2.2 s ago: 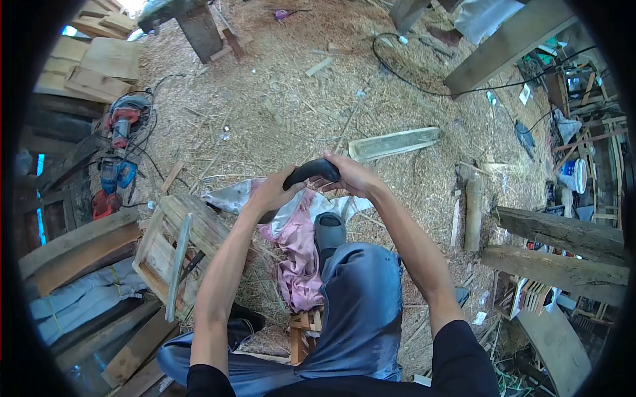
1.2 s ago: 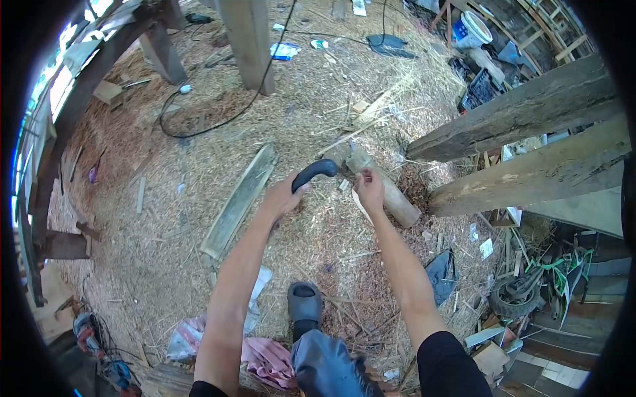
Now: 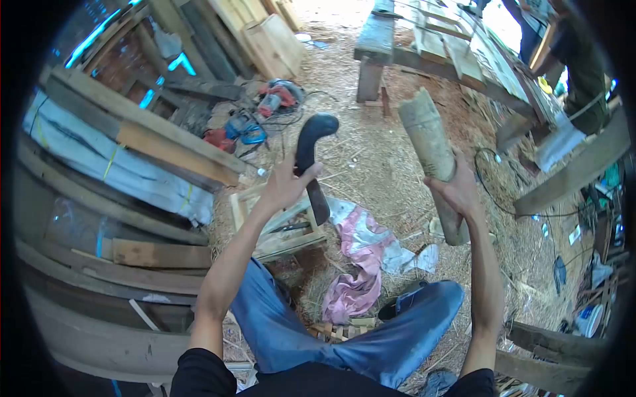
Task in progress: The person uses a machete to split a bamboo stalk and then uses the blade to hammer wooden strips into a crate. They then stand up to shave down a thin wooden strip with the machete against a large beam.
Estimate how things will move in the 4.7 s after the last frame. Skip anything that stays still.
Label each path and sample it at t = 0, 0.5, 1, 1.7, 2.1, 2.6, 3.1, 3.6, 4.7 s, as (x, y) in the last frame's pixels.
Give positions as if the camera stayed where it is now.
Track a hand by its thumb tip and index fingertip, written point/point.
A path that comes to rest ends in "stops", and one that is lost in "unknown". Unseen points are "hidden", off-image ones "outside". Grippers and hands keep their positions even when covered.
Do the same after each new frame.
machete with black handle: (309, 171) (253, 209) (283, 206) (294, 201) (298, 189) (306, 194) (235, 198) (274, 200) (315, 181)
thick bamboo stalk section: (437, 167) (233, 216) (288, 250) (171, 275) (201, 184) (318, 224) (295, 224) (296, 235) (339, 198)
left hand: (319, 166)/(308, 151) (260, 202)/(254, 196) (289, 197)/(277, 180) (313, 187)/(312, 172) (313, 176)/(310, 158) (322, 182)/(319, 165) (202, 154)/(200, 168) (282, 182)/(282, 177) (331, 184)/(332, 167)
right hand: (428, 177)/(452, 146) (310, 214)/(332, 173) (345, 234)/(371, 190) (329, 227)/(365, 112) (329, 185)/(353, 78) (351, 217)/(359, 128) (346, 221)/(384, 125) (331, 243)/(361, 147) (346, 221)/(370, 133)

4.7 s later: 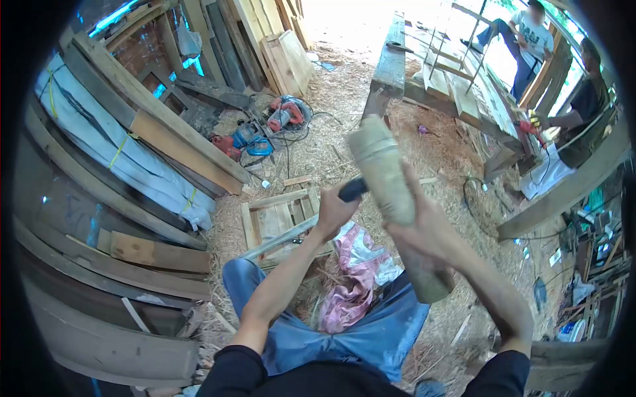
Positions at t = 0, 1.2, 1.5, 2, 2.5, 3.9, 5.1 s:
machete with black handle: (345, 197) (324, 199) (307, 196) (325, 204) (385, 212) (349, 215) (348, 207)
thick bamboo stalk section: (399, 208) (391, 234) (364, 249) (335, 250) stops
flat split bamboo strip: (286, 236) (286, 236) (286, 236) (286, 236) (276, 233) (271, 237) (272, 237)
left hand: (359, 200)/(361, 186) (338, 171)/(335, 170) (306, 159)/(301, 164) (299, 190)/(300, 195) (304, 240)/(301, 226) (300, 243)/(295, 239) (299, 242)/(293, 239)
right hand: (391, 227)/(409, 163) (377, 225)/(401, 201) (355, 244)/(375, 230) (327, 196)/(310, 207) (373, 226)/(378, 221) (339, 232)/(342, 227) (342, 225)/(355, 204)

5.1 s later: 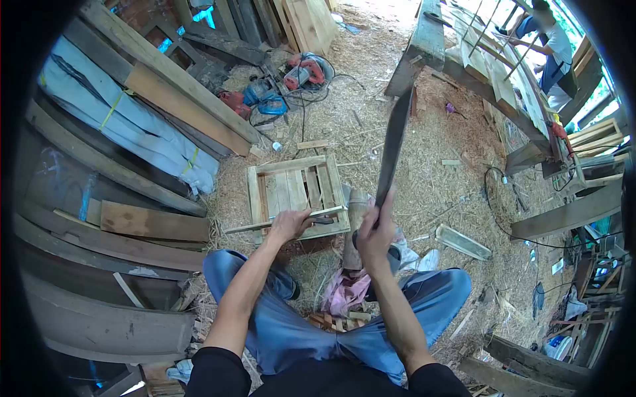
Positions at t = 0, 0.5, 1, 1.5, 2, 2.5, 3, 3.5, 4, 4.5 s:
machete with black handle: (383, 189) (381, 194) (363, 215) (351, 226) (350, 226) (347, 225) (391, 190) (370, 189) (354, 226) (349, 220)
right hand: (372, 209)/(392, 185) (373, 211)/(388, 188) (361, 218)/(370, 196) (352, 229)/(358, 207) (349, 236)/(354, 212) (347, 240)/(349, 214) (373, 207)/(395, 184) (367, 204)/(380, 178) (354, 233)/(361, 210) (347, 232)/(353, 213)

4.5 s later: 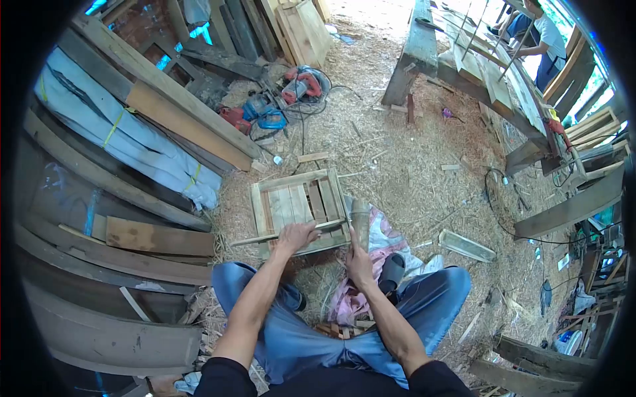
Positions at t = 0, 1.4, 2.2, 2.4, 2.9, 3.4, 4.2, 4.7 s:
machete with black handle: (351, 230) (357, 241) (367, 215) (384, 200) (380, 209) (356, 239) (380, 205) (359, 238)
right hand: (350, 242)/(355, 223) (355, 248)/(364, 225) (364, 222)/(378, 197) (367, 221)/(384, 196) (372, 221)/(390, 198) (352, 244)/(361, 222) (372, 221)/(388, 198) (359, 248)/(364, 226)

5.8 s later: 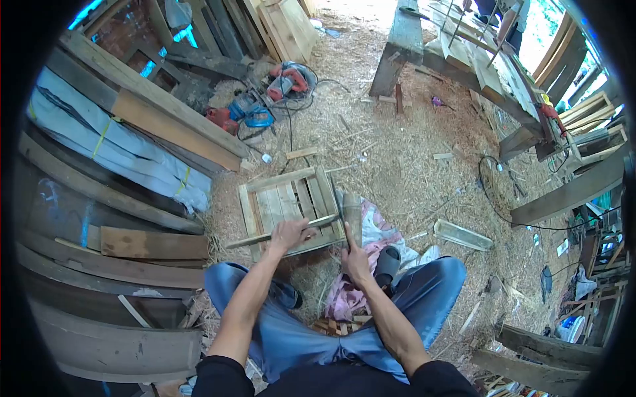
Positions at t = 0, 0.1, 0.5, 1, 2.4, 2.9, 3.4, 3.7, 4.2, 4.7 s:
machete with black handle: (347, 230) (349, 231) (353, 220) (360, 229) (349, 233) (345, 230) (363, 213) (352, 229) (348, 230) (347, 239)
right hand: (345, 243)/(349, 219) (348, 238)/(353, 213) (347, 234)/(360, 211) (358, 236)/(366, 213) (349, 243)/(352, 217) (344, 249)/(347, 225) (356, 227)/(369, 204) (352, 233)/(359, 208) (348, 246)/(355, 219) (350, 244)/(357, 221)

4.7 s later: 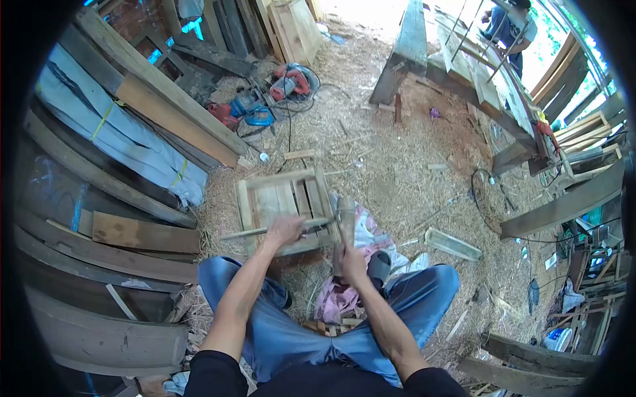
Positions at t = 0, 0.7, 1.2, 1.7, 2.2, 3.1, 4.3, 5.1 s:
machete with black handle: (343, 239) (344, 261) (366, 255) (344, 256) (350, 226) (357, 197) (373, 196) (338, 240)
right hand: (346, 245)/(354, 222) (339, 268)/(339, 253) (367, 254)/(369, 241) (344, 260)/(345, 245) (347, 235)/(353, 214) (355, 216)/(367, 189) (367, 213)/(383, 189) (336, 248)/(344, 226)

